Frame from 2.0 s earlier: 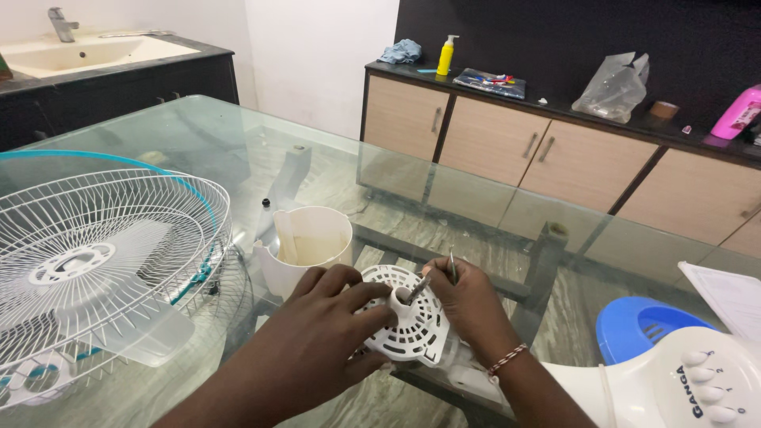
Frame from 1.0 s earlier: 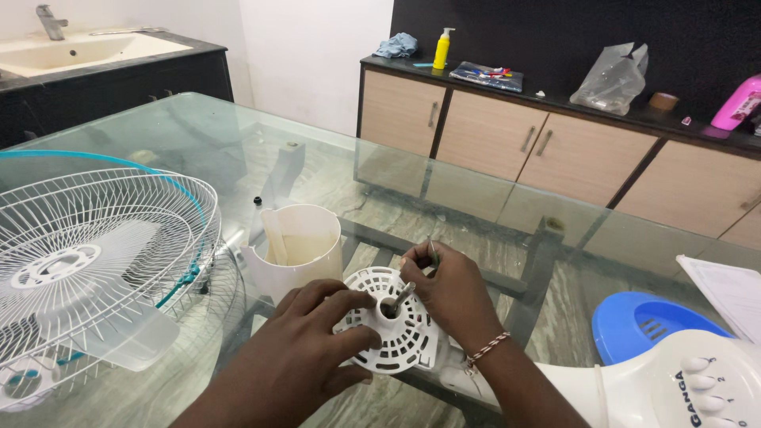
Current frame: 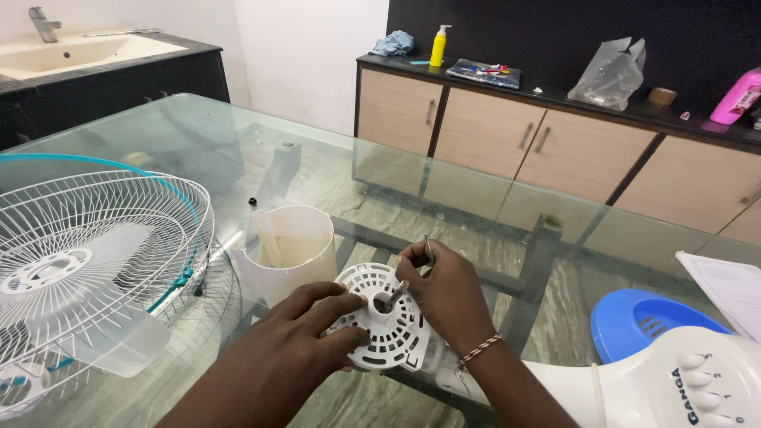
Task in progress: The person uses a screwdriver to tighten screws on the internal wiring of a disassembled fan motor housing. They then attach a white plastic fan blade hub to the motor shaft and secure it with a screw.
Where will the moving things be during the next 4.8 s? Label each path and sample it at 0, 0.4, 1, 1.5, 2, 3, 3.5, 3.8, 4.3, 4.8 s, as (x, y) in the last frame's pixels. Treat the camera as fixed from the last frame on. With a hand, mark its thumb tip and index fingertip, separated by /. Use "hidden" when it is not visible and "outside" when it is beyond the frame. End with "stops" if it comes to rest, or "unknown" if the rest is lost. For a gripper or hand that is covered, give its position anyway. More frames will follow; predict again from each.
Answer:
white slotted round motor cover: (380, 316) (380, 316) (378, 328) (370, 338) (369, 323) (377, 322) (385, 299) (385, 291) (370, 299) (365, 302)
green-handled screwdriver: (430, 254) (428, 254) (430, 261) (430, 268) (431, 264) (431, 259) (436, 243) (453, 243) (432, 263) (408, 266)
left hand: (345, 368)/(364, 338) (341, 370)/(362, 339) (333, 394)/(355, 366) (344, 406)/(348, 348) (337, 381)/(355, 332) (377, 335)/(386, 301) (387, 304)/(385, 281) (391, 290)/(384, 272) (374, 298)/(378, 271) (370, 301)/(372, 273)
right hand: (399, 261)/(404, 266) (398, 259)/(404, 264) (397, 269)/(403, 271) (394, 275)/(399, 278) (398, 269)/(401, 278) (396, 262)/(402, 269) (405, 246)/(410, 257) (419, 245)/(420, 255) (395, 280)/(399, 288) (379, 297)/(395, 300)

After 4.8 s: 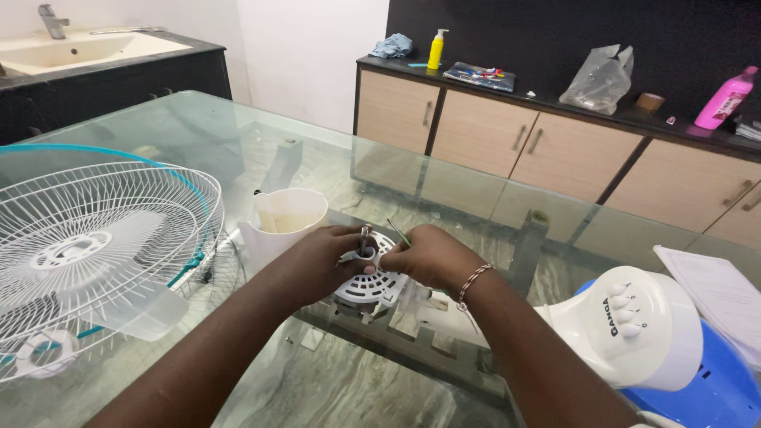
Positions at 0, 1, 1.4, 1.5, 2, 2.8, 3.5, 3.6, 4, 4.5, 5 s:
green-handled screwdriver: (407, 243) (435, 280) (434, 291) (433, 294) (432, 295) (431, 209) (424, 224) (423, 226) (423, 223) (415, 222) (416, 222)
right hand: (381, 269)/(395, 273) (382, 265)/(409, 270) (378, 263)/(400, 273) (382, 265)/(405, 278) (387, 253)/(393, 266) (424, 228)/(409, 226) (405, 240)/(396, 244) (403, 241)/(396, 245) (405, 239)/(397, 244) (398, 240)/(395, 247) (394, 240)/(397, 240)

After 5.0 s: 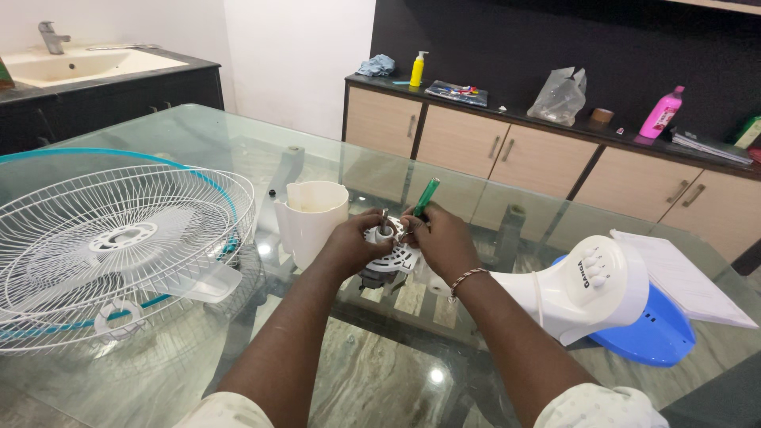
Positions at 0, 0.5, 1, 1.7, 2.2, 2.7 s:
right hand: (407, 217)/(407, 219) (395, 226)/(424, 160) (406, 222)/(441, 170) stops

